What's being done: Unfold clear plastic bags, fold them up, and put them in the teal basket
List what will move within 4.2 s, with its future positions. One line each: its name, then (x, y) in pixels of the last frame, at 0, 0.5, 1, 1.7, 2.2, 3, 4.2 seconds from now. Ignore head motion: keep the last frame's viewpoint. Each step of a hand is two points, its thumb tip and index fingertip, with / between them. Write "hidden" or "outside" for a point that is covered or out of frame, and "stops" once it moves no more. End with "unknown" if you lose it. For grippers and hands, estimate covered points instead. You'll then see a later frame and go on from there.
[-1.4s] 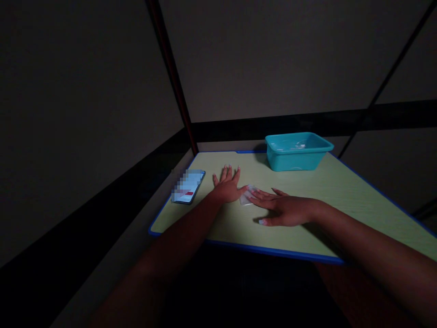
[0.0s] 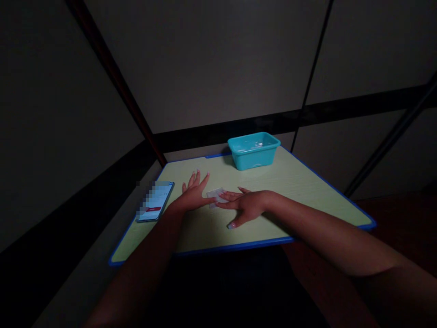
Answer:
left hand: (215, 198)/(207, 174) (212, 196)/(208, 179) (213, 190)/(207, 177) (214, 191)/(207, 178) (215, 192)/(208, 177) (221, 207)/(213, 177) (212, 192)/(204, 182)
right hand: (232, 232)/(216, 203) (233, 231)/(215, 204) (230, 227)/(214, 203) (233, 217)/(220, 199) (235, 213)/(223, 194) (226, 196)/(222, 182) (225, 206)/(218, 189)

